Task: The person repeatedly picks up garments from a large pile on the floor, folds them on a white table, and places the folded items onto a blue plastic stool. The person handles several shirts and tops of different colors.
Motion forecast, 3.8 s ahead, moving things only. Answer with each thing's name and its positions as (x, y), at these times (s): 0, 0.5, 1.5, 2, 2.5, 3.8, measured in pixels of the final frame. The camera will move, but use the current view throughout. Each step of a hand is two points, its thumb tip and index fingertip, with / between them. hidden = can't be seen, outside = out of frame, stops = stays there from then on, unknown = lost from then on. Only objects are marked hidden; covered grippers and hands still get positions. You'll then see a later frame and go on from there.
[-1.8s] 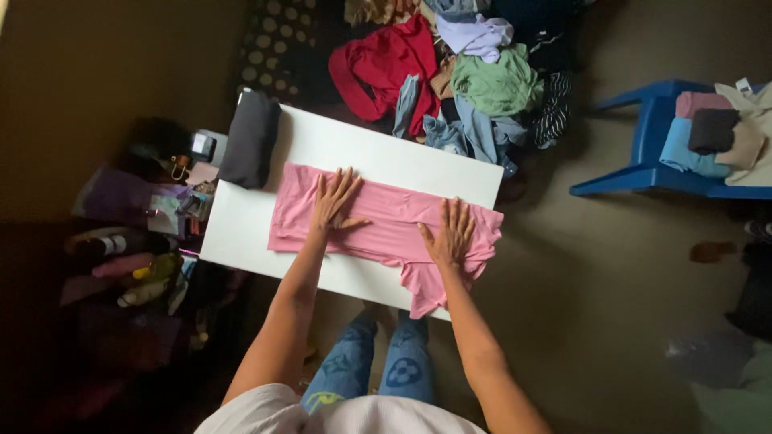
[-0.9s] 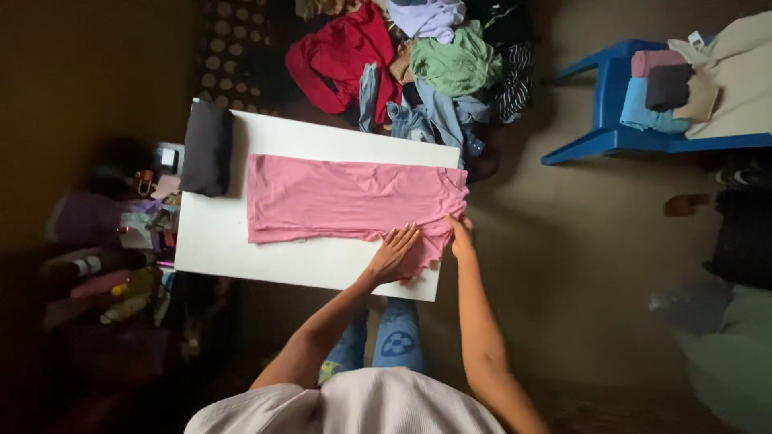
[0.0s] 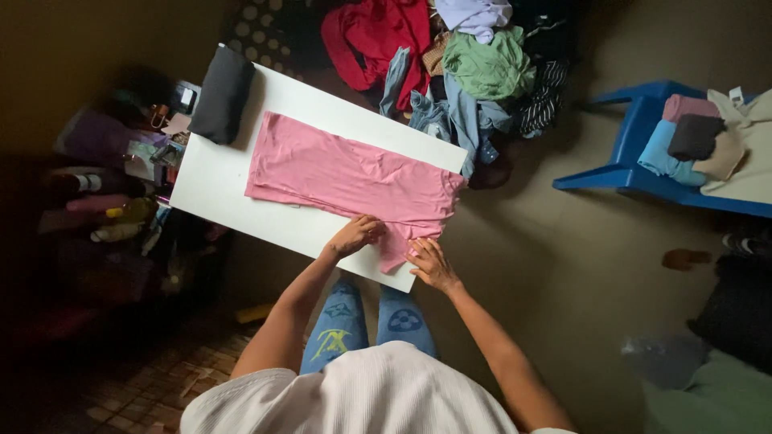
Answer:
pink t-shirt: (355, 182) (358, 178) (356, 183) (355, 181) (354, 179) (310, 172)
left hand: (379, 241)/(379, 235) (390, 247)/(389, 225) (396, 204)/(391, 194) (393, 219)/(389, 209) (377, 195)/(380, 189) (296, 179)/(290, 180)
right hand: (408, 269)/(404, 255) (433, 214)/(432, 211) (426, 188)/(443, 173) (429, 223)/(452, 216) (431, 221)/(453, 217) (316, 177)/(323, 153)

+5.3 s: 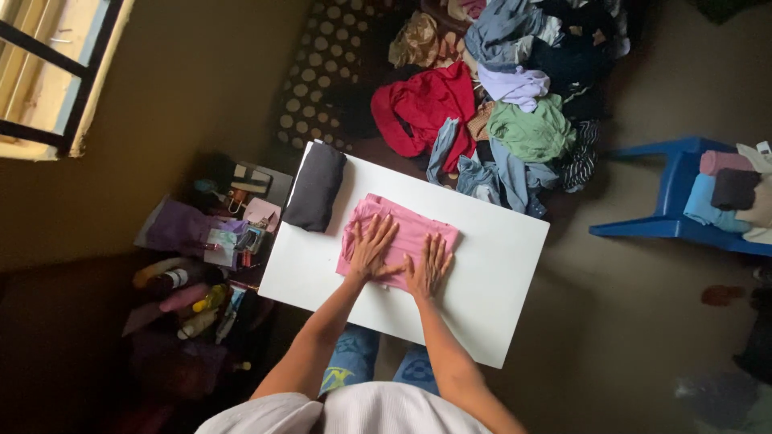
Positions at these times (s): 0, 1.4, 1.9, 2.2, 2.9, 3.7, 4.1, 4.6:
pink t-shirt: (402, 241) (381, 243) (383, 239) (382, 237) (386, 222) (469, 264) (603, 314) (761, 324)
left hand: (405, 271)/(398, 222) (377, 230)/(370, 217) (376, 276)/(386, 240) (370, 263)/(380, 236) (381, 221)/(362, 219) (459, 234)/(444, 229) (606, 287)/(580, 277) (765, 313)/(724, 294)
right hand: (405, 253)/(428, 234) (375, 255)/(388, 235) (371, 293)/(374, 255) (391, 278)/(375, 253) (384, 217)/(416, 205) (474, 275)/(491, 262) (605, 323)/(632, 300) outside

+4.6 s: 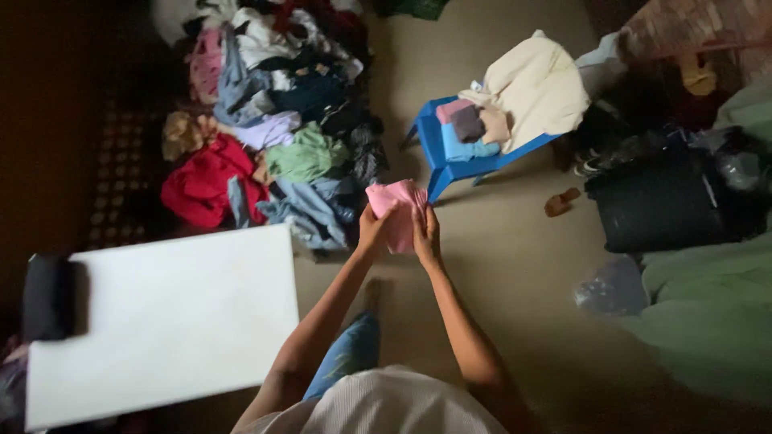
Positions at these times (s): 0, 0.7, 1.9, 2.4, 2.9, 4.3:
pink t-shirt: (398, 211) (494, 149) (478, 94) (486, 90) (486, 90) hidden
left hand: (399, 201)/(388, 202) (475, 156)/(474, 145) (463, 114)/(452, 107) (401, 87)/(394, 85) (331, 86)/(327, 83) outside
right hand: (413, 208)/(412, 201) (505, 148)/(511, 134) (498, 85)/(503, 79) (449, 57)/(447, 51) (419, 42)/(415, 42) outside

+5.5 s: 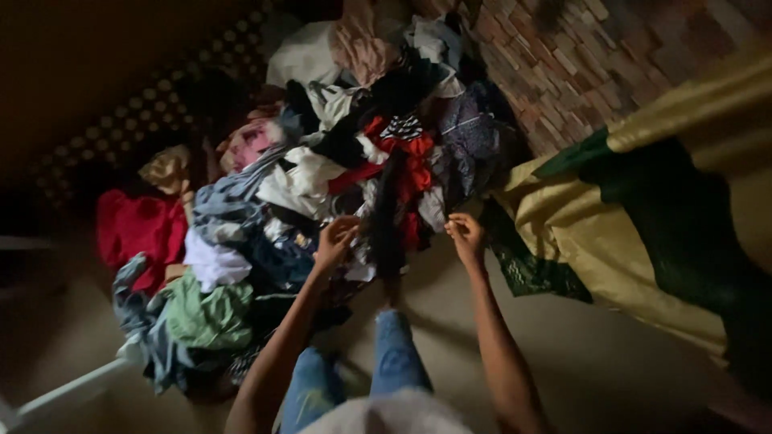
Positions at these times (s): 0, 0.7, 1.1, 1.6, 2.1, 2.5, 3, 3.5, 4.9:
gray top: (432, 206) (436, 224) (415, 185) (290, 175) (129, 338) (26, 373) outside outside outside
left hand: (360, 228)/(358, 221) (421, 195)/(417, 192) (411, 204)/(405, 174) (242, 214)/(236, 210) (85, 420)/(87, 378) outside outside outside outside
right hand: (450, 220)/(450, 217) (433, 202)/(437, 188) (421, 192)/(417, 183) (326, 173)/(336, 161) (99, 260)/(111, 258) (28, 272)/(56, 256) outside outside outside

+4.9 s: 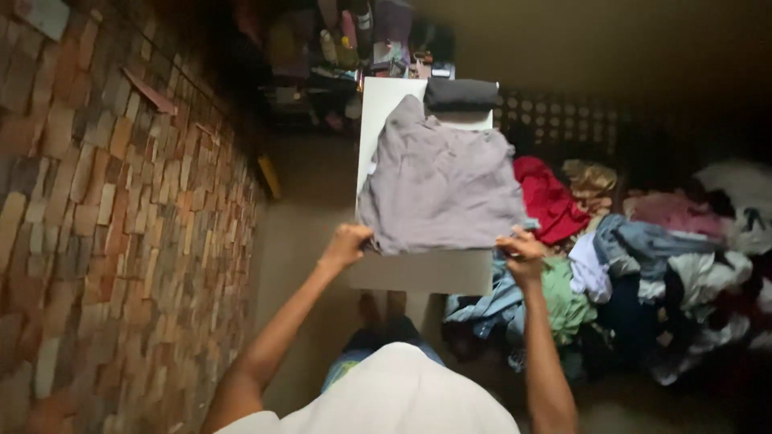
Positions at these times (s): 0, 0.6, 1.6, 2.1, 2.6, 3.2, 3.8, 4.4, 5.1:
gray top: (437, 187) (424, 216) (427, 201) (422, 212) (433, 204) (439, 210) (438, 216) (427, 197) (420, 208)
left hand: (367, 256)/(370, 237) (378, 230)/(379, 216) (398, 175)/(376, 156) (391, 185)/(387, 163) (378, 176)/(393, 167) (417, 224)/(415, 185) (450, 238)/(443, 204) (405, 186)/(408, 181) (406, 193)/(407, 183)
right hand: (498, 248)/(496, 244) (475, 270)/(475, 261) (414, 171)/(434, 147) (409, 177)/(409, 163) (398, 209)/(405, 189) (468, 209)/(488, 194) (490, 236)/(504, 236) (388, 207)/(413, 188) (428, 232)/(457, 222)

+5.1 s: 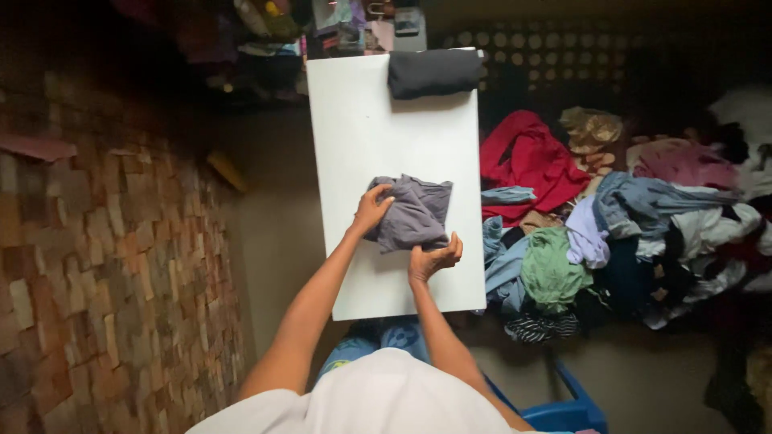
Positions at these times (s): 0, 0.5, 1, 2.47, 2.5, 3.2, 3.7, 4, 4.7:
gray top: (411, 215) (412, 215) (420, 218) (413, 225) (412, 226) (418, 185) (415, 191) (395, 188) (413, 191)
left hand: (393, 197)/(392, 184) (387, 198)/(388, 183) (397, 212)/(391, 193) (406, 262)/(374, 204) (409, 261)/(382, 207) (418, 220)/(403, 169) (413, 199)/(425, 195) (369, 175)/(398, 180) (406, 187)/(417, 184)
right hand: (423, 242)/(456, 232) (449, 247)/(451, 234) (460, 237)/(461, 220) (447, 209)/(472, 192) (442, 213)/(470, 196) (429, 188)/(445, 164) (438, 205)/(448, 189) (385, 220)/(394, 189) (425, 199)/(445, 190)

